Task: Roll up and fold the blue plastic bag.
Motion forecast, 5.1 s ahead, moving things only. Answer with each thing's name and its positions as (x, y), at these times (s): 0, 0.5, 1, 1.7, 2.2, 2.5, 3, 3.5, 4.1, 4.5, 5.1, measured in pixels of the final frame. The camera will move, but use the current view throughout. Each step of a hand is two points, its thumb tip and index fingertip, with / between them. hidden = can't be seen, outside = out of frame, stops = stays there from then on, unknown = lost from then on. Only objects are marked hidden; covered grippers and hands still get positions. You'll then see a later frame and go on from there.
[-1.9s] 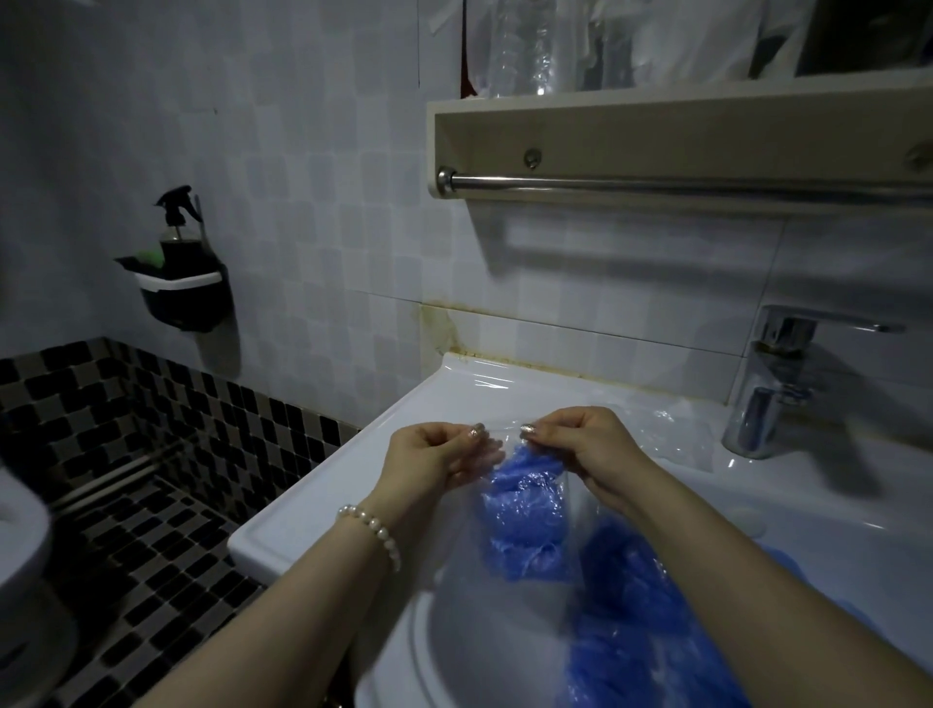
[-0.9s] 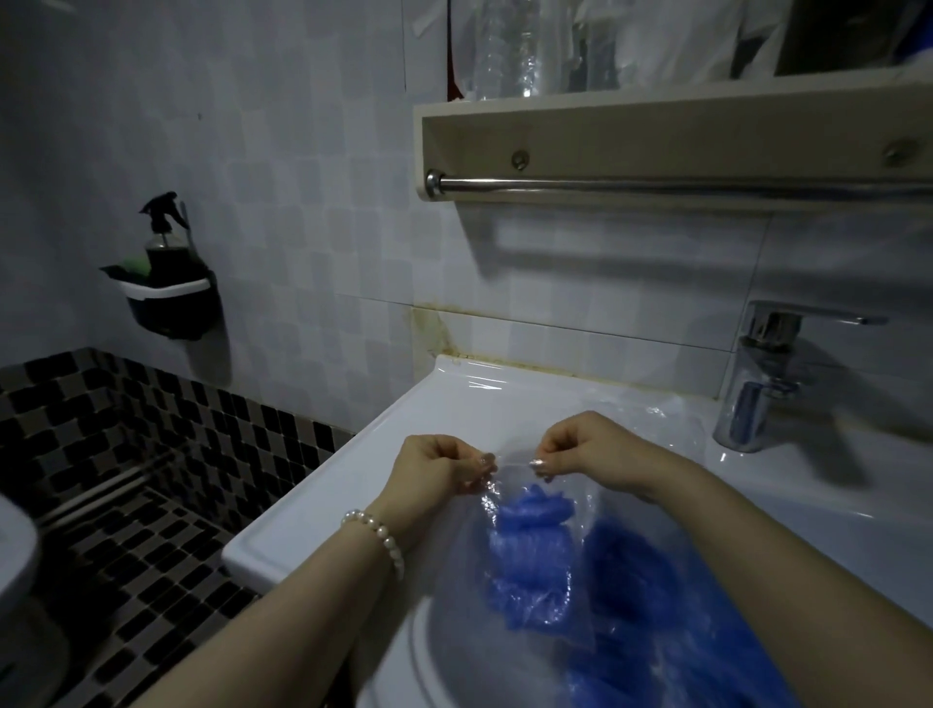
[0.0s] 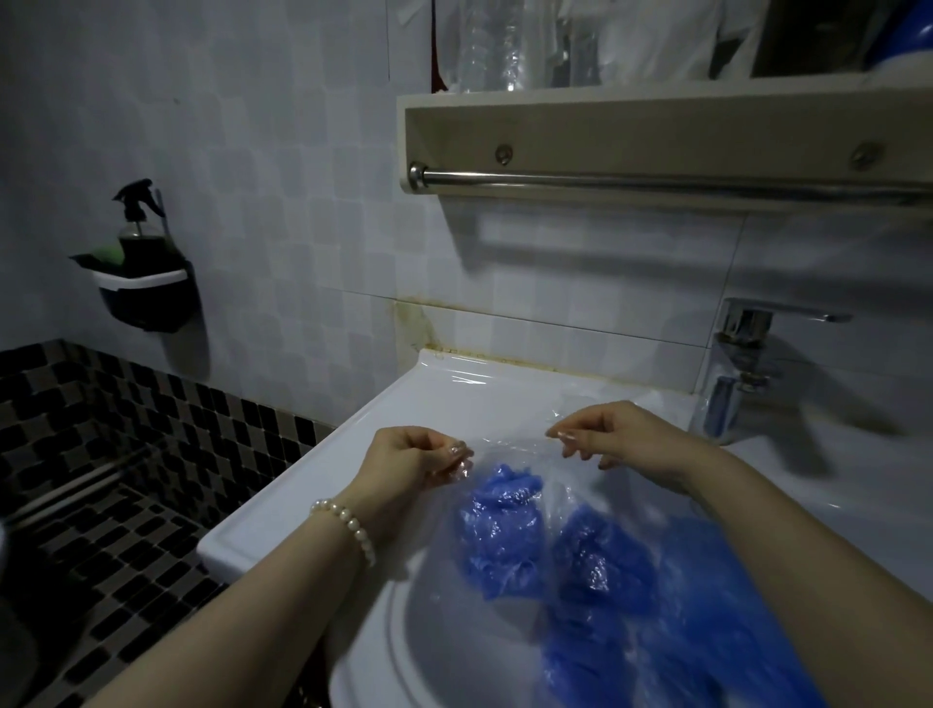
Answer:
transparent plastic bag with blue rolls inside: (503, 528) (519, 518) (574, 550) (606, 534) (600, 554) (592, 624) stops
blue plastic bag with elastic rim: (707, 572) (707, 572) (707, 572) (707, 572) (707, 572) (707, 572) (707, 572) (752, 619) (607, 370) (367, 355) (408, 457)
left hand: (455, 456)/(463, 459) (454, 452)/(461, 459) (540, 467)/(547, 472) (515, 465)/(520, 472) (515, 464)/(523, 472) (519, 444)/(506, 408) (522, 455)/(510, 434) (584, 554)/(589, 539) (561, 415)/(525, 378) (317, 398)/(306, 376) (387, 431)/(371, 459)
right hand: (557, 437)/(548, 442) (531, 431)/(539, 446) (536, 456)/(546, 480) (583, 429)/(607, 448) (588, 448)/(603, 469) (601, 425)/(608, 390) (583, 433)/(601, 384) (718, 559)/(665, 520) (636, 286)/(615, 310) (503, 337)/(503, 311) (453, 395)/(449, 396)

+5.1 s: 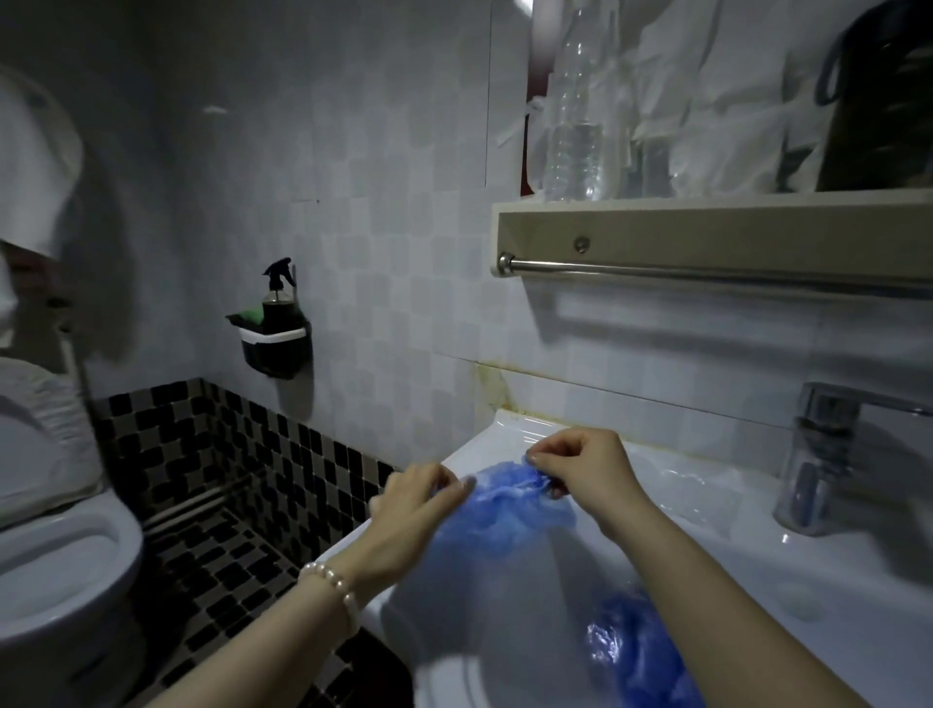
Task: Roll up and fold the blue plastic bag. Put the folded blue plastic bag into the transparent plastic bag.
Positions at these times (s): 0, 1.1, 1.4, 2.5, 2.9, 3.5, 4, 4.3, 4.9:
blue plastic bag with elastic rim: (499, 508) (507, 518) (515, 487) (510, 333) (465, 498) (452, 483) (446, 488) (448, 488) (455, 491)
left hand: (475, 485)/(457, 508) (454, 452)/(443, 455) (422, 459)/(415, 469) (374, 296)/(394, 286) (371, 441)/(372, 437) (361, 560)/(368, 554) (381, 539)/(394, 533) (372, 563)/(375, 563) (411, 552)/(403, 555)
right hand: (529, 458)/(526, 459) (542, 463)/(532, 432) (576, 460)/(566, 440) (648, 312)/(639, 295) (581, 445)/(555, 433) (561, 549)/(554, 544) (528, 517)/(507, 507) (534, 517)/(519, 512) (518, 543)/(534, 551)

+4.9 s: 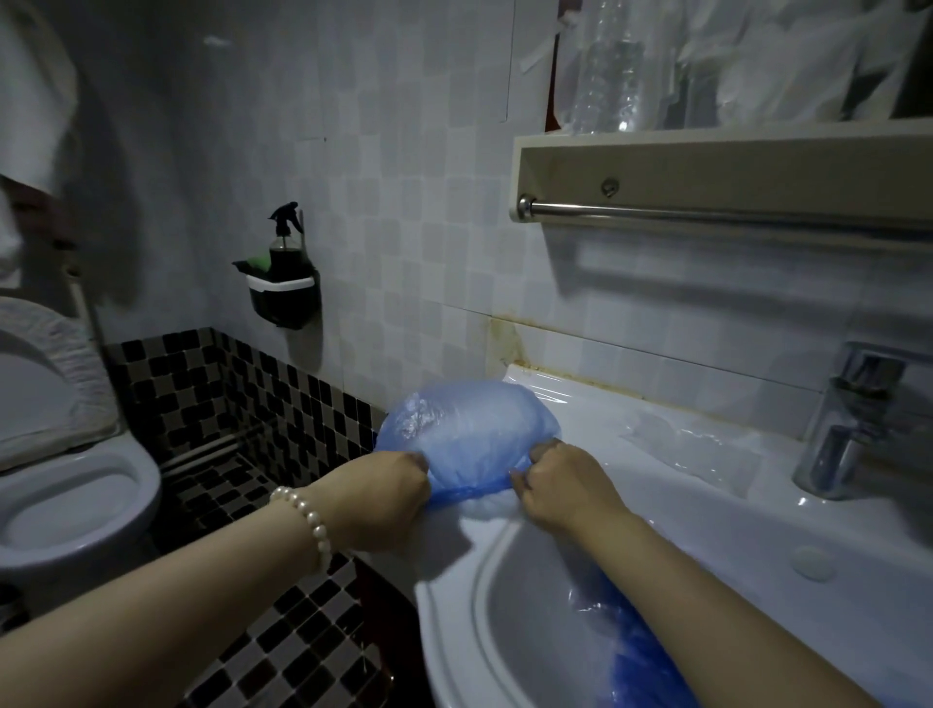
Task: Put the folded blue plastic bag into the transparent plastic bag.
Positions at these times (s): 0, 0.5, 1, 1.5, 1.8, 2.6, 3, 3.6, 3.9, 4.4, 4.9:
blue plastic bag with elastic rim: (466, 438) (458, 438) (461, 436) (455, 454) (454, 463) (475, 497) (461, 502) (471, 516) (483, 524) (452, 495) (460, 463)
left hand: (419, 498)/(412, 501) (413, 513)/(413, 511) (413, 509)/(459, 475) (409, 505)/(460, 455) (398, 519)/(463, 455) (425, 424)/(444, 423) (460, 484)/(453, 448) (489, 476)/(423, 470) (406, 494)/(449, 473) (418, 546)/(425, 514) (408, 431)/(405, 467)
right hand: (527, 494)/(544, 502) (535, 518)/(509, 478) (509, 468)/(462, 394) (521, 492)/(458, 421) (521, 495)/(460, 433) (516, 386)/(496, 379) (455, 452)/(468, 420) (479, 404)/(476, 399) (549, 471)/(513, 475) (512, 546)/(484, 521) (498, 413)/(493, 448)

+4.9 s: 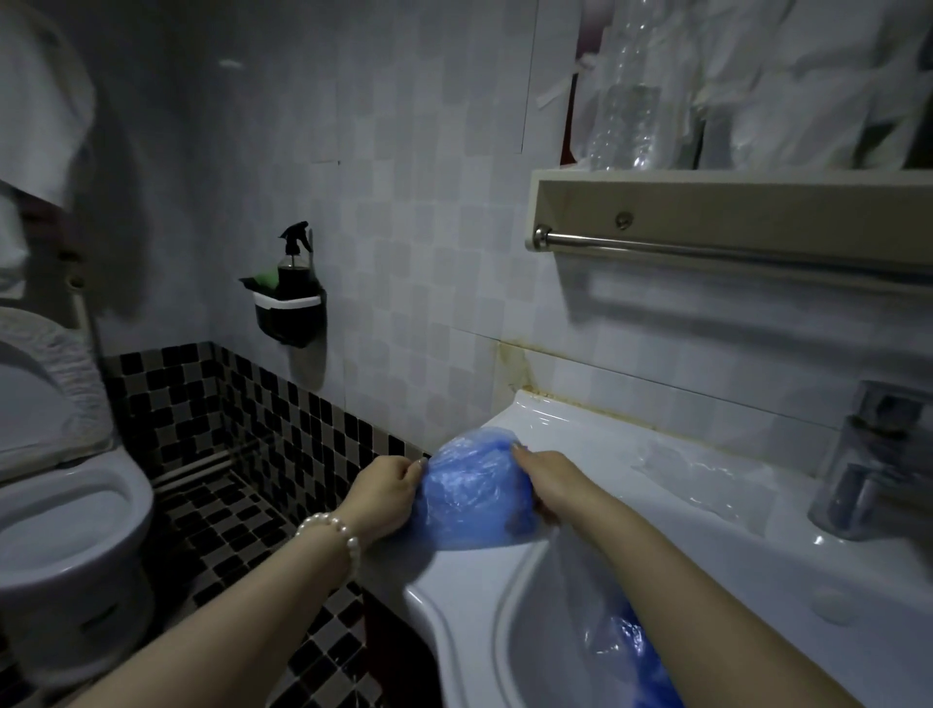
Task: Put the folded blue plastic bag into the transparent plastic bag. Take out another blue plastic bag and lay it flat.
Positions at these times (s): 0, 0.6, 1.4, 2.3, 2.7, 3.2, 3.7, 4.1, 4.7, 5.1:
blue plastic bag with elastic rim: (474, 493) (455, 502) (477, 440) (447, 506) (451, 508) (452, 509) (454, 515) (460, 518) (480, 565) (493, 513)
left hand: (421, 459)/(419, 496) (415, 446)/(404, 450) (470, 434)/(473, 440) (437, 497)/(418, 524) (451, 514)/(439, 495) (427, 512)/(444, 489) (414, 514)/(447, 515) (431, 522)/(448, 520) (481, 511)/(499, 500) (510, 517)/(519, 477)
right hand: (513, 442)/(507, 478) (529, 472)/(522, 470) (516, 447)/(543, 364) (505, 479)/(510, 510) (490, 509)/(511, 493) (493, 513)/(481, 470) (504, 516)/(493, 510) (513, 510)/(493, 507) (507, 496)/(500, 501) (521, 455)/(507, 448)

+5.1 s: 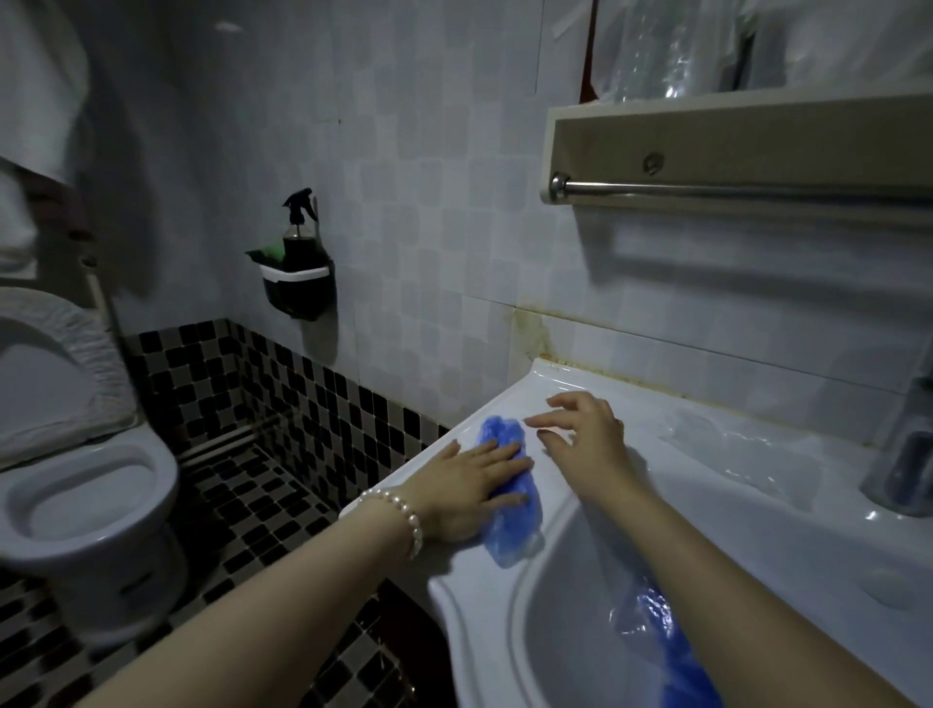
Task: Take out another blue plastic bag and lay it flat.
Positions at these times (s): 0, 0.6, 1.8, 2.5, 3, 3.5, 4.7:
blue plastic bag with elastic rim: (509, 489) (510, 489) (507, 484) (506, 478) (506, 476) (507, 473) (506, 465)
left hand: (527, 494)/(536, 451) (533, 543)/(529, 448) (510, 546)/(528, 458) (513, 535)/(526, 455) (519, 520)/(530, 459) (511, 524)/(528, 455) (524, 515)/(536, 462)
right hand: (539, 428)/(523, 420) (507, 578)/(504, 523) (509, 555)/(503, 532) (511, 513)/(520, 539) (524, 506)/(531, 535) (510, 543)/(514, 529) (530, 488)/(541, 508)

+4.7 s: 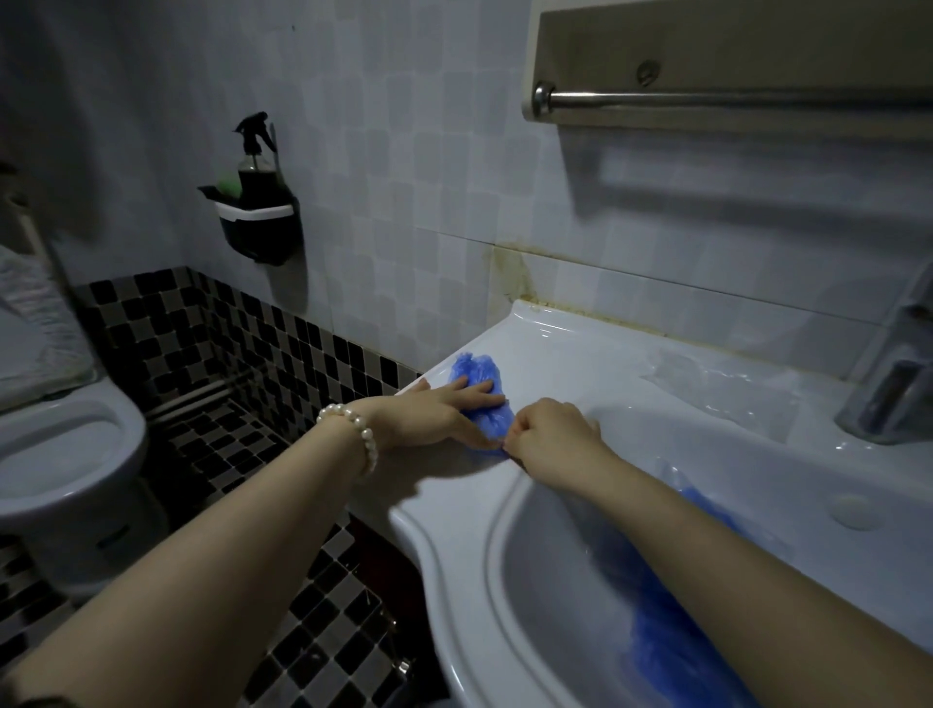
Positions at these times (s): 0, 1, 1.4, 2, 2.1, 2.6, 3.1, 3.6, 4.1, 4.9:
left hand: (502, 453)/(515, 401) (491, 441)/(514, 397) (503, 414)/(514, 393) (491, 428)/(506, 378) (494, 425)/(506, 361) (498, 434)/(485, 426) (487, 406)/(482, 411) (485, 401)/(479, 404) (487, 408)/(484, 408) (490, 410)/(469, 420)
right hand: (509, 427)/(519, 446) (499, 439)/(503, 435) (505, 425)/(512, 441) (495, 426)/(498, 430) (497, 414)/(508, 435) (497, 414)/(504, 428) (505, 404)/(511, 419) (489, 420)/(496, 418) (505, 397)/(515, 413) (491, 423)/(512, 424)

